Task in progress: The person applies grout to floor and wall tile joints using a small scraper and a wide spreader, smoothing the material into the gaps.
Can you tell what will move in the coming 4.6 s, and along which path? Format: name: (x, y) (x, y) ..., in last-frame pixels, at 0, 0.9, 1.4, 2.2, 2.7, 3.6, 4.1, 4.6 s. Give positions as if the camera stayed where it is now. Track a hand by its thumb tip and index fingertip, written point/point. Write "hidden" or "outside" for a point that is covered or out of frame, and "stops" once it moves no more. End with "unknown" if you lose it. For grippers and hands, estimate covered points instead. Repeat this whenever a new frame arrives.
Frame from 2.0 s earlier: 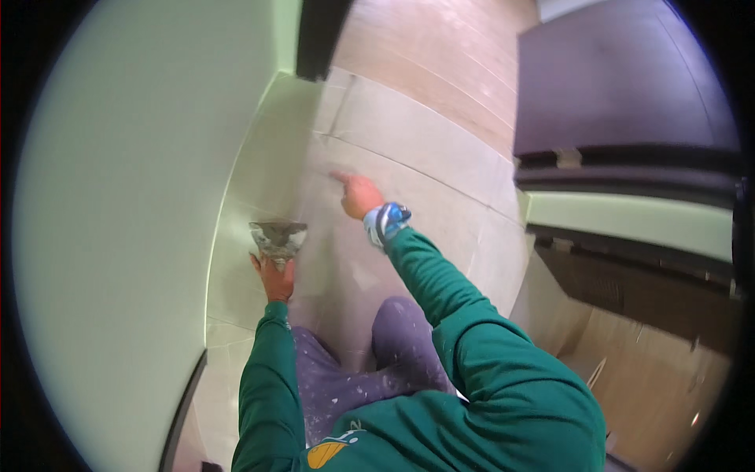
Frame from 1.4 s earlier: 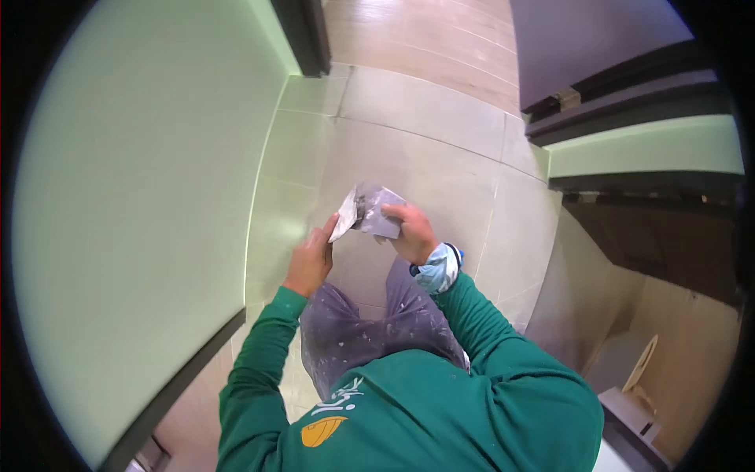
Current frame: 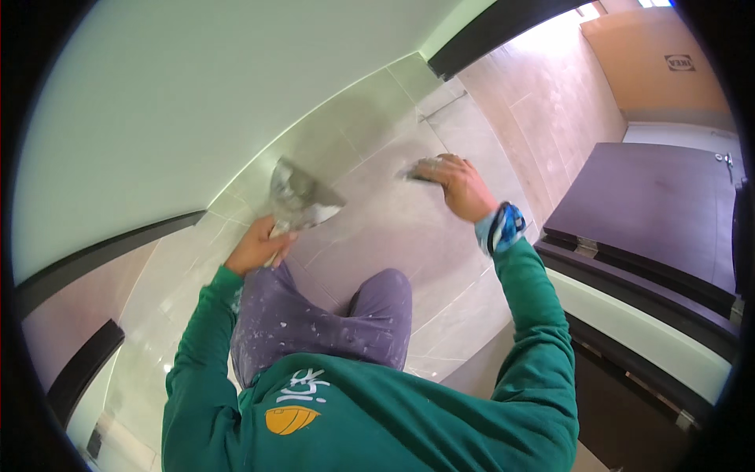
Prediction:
wide putty knife with handle: (295, 205) (278, 238) (276, 238) (275, 237) (279, 233) (269, 273) (270, 251) (331, 240)
small flat metal scraper: (422, 172) (423, 137) (405, 150) (367, 178) (363, 197) (424, 130) (313, 212) (386, 245)
left hand: (296, 237)/(297, 236) (281, 264)/(277, 262) (280, 264)/(276, 263) (282, 262)/(279, 261) (285, 255)/(282, 254) (274, 299)/(273, 295) (278, 274)/(275, 272) (311, 270)/(311, 264)
right hand: (448, 183)/(416, 170) (433, 145)/(417, 135) (414, 162)/(399, 151) (379, 188)/(366, 177) (371, 206)/(358, 191) (419, 140)/(423, 137) (314, 221)/(318, 208) (391, 265)/(384, 232)

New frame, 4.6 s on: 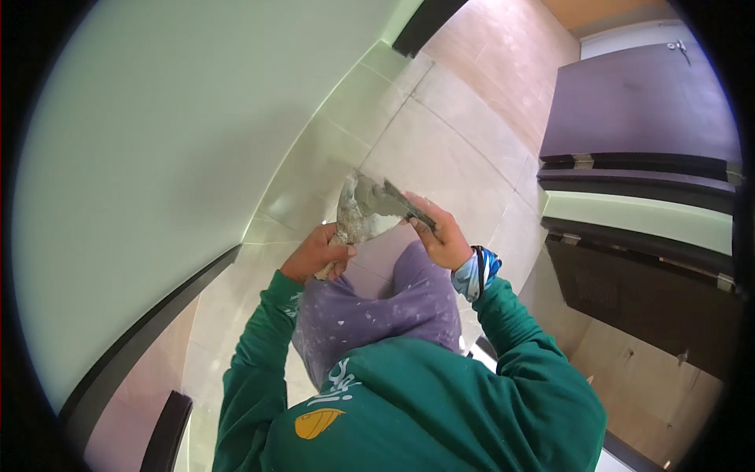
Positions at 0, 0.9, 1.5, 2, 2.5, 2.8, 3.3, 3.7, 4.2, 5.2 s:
wide putty knife with handle: (361, 217) (360, 174) (323, 169) (329, 163) (328, 160) (321, 162) (322, 159) (320, 166) (324, 162) (328, 161)
small flat metal scraper: (407, 205) (441, 165) (368, 67) (365, 78) (386, 92) (386, 99) (368, 76) (342, 74) (351, 69) (367, 72)
left hand: (353, 248)/(351, 244) (349, 204)/(350, 191) (323, 188)/(318, 176) stops
right hand: (417, 221)/(401, 195) (459, 174)/(435, 170) (373, 79)/(370, 66) (370, 89)/(370, 82) (384, 101)/(382, 93) (395, 108)/(394, 100) (377, 88)/(373, 77) (343, 87)/(344, 79) (362, 71)/(360, 67) (370, 78)/(363, 69)

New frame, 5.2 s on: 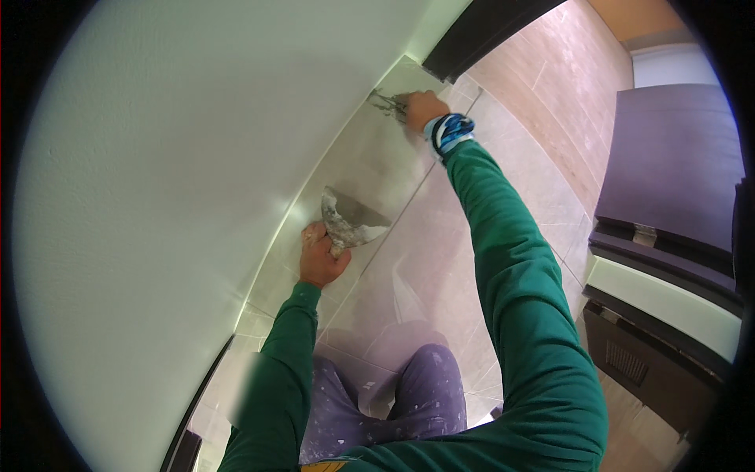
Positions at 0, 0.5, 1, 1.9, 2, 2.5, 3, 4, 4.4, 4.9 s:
wide putty knife with handle: (349, 224) (344, 226) (343, 225) (341, 223) (342, 224) (345, 226) (337, 220) (468, 371) (443, 433) (395, 463)
small flat metal scraper: (400, 106) (385, 96) (373, 96) (407, 122) (387, 118) (417, 136) (483, 222) (507, 386) (525, 423) (482, 439)
left hand: (343, 252)/(336, 240) (342, 253)/(335, 240) (341, 256)/(331, 247) (341, 252)/(332, 241) (341, 252)/(333, 240) (343, 254)/(333, 242) (341, 248)/(334, 237) (439, 388)/(459, 373) (423, 453)/(427, 443) outside/(388, 470)
right hand: (404, 114)/(394, 100) (400, 98)/(382, 93) (391, 94)/(371, 92) (430, 126)/(411, 119) (409, 119)/(389, 113) (429, 138)/(413, 137) (490, 235)/(481, 214) (520, 385)/(507, 380) (521, 426)/(536, 420) (506, 432)/(480, 453)

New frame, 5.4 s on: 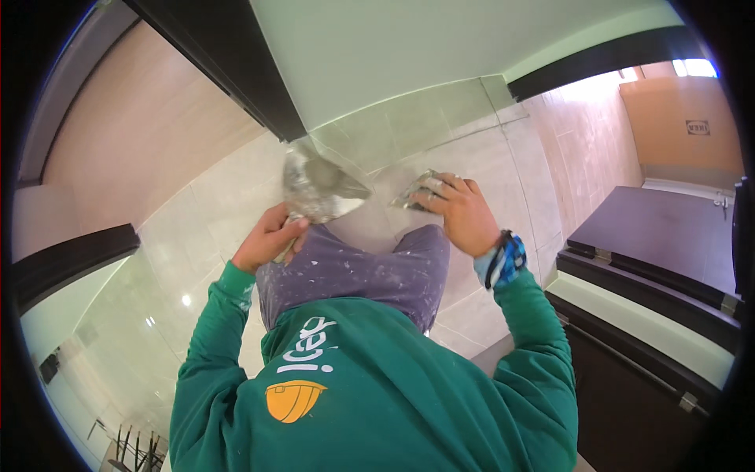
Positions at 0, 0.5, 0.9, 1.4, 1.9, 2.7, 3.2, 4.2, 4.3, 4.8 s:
wide putty knife with handle: (315, 192) (297, 227) (298, 228) (295, 234) (292, 235) (297, 229) (298, 228) (300, 236) (289, 242) (285, 220)
small flat metal scraper: (419, 194) (382, 178) (383, 177) (400, 172) (413, 169) (433, 153) (367, 183) (445, 153) (415, 164) (423, 183)
left hand: (310, 223)/(313, 222) (305, 254)/(302, 252) (305, 255)/(301, 252) (302, 258)/(298, 254) (301, 259)/(296, 256) (301, 257)/(297, 256) (307, 253)/(304, 250) (306, 267)/(307, 253) (292, 274)/(291, 264) (283, 247)/(284, 239)
right hand: (446, 209)/(418, 194) (384, 186)/(376, 178) (387, 190)/(380, 181) (405, 182)/(395, 172) (416, 176)/(409, 166) (434, 160)/(431, 155) (370, 192)/(372, 188) (448, 163)/(448, 159) (413, 171)/(416, 169) (421, 194)/(423, 183)

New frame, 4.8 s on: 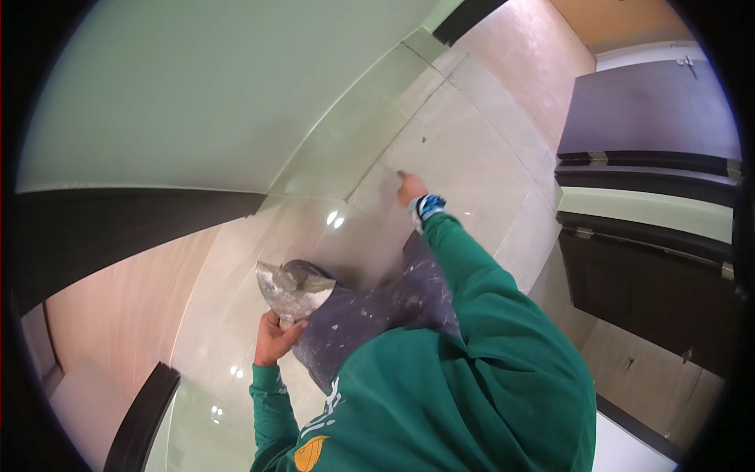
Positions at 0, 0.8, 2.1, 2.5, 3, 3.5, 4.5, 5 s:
wide putty knife with handle: (293, 296) (296, 307) (312, 286) (325, 278) (336, 312) (315, 342) (263, 276) (345, 286)
small flat metal scraper: (401, 175) (383, 133) (335, 275) (369, 305) (421, 329) (388, 289) (310, 224) (407, 303)
left hand: (306, 324)/(301, 314) (310, 335)/(304, 326) (303, 319)/(307, 307) (314, 296)/(320, 283) (326, 329)/(337, 316) (295, 362)/(309, 348) (268, 303)/(270, 291) (328, 315)/(336, 303)
right hand: (404, 187)/(401, 174) (393, 139)/(384, 133) (360, 299)/(335, 270) (380, 312)/(369, 301) (414, 346)/(421, 326) (380, 299)/(375, 276) (325, 236)/(311, 223) (425, 321)/(395, 305)

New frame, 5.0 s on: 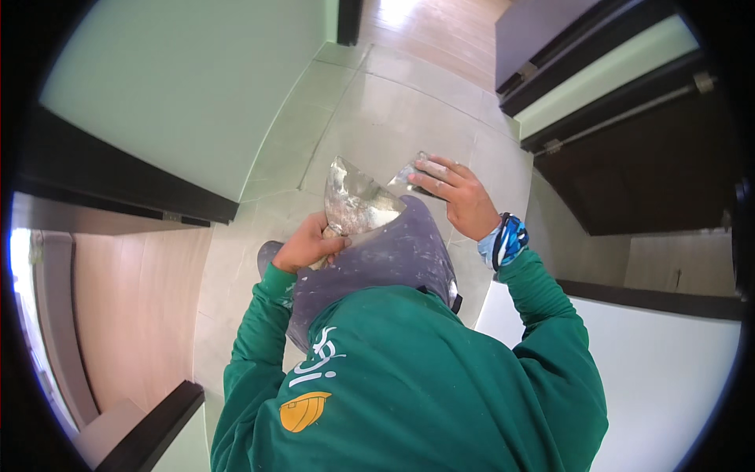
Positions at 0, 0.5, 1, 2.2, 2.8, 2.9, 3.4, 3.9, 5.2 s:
wide putty knife with handle: (354, 205) (392, 143) (397, 135) (396, 146) (395, 145) (403, 147) (405, 144) stops
small flat metal scraper: (419, 176) (475, 160) (481, 132) (476, 138) (477, 140) (483, 138) (485, 132) (485, 132) (471, 154)
left hand: (348, 243)/(351, 231) (391, 164)/(389, 158) (397, 148)/(398, 141) (395, 155)/(394, 143) (396, 155)/(395, 147) (398, 156)/(397, 147) (401, 154)/(400, 144) stops
right hand: (444, 194)/(408, 176) (486, 175)/(477, 161) (482, 138)/(483, 139) (474, 142)/(477, 140) (473, 145)/(476, 144) (472, 143)/(477, 142) (493, 140)/(487, 132) (493, 141)/(488, 131) (473, 159)/(472, 154)

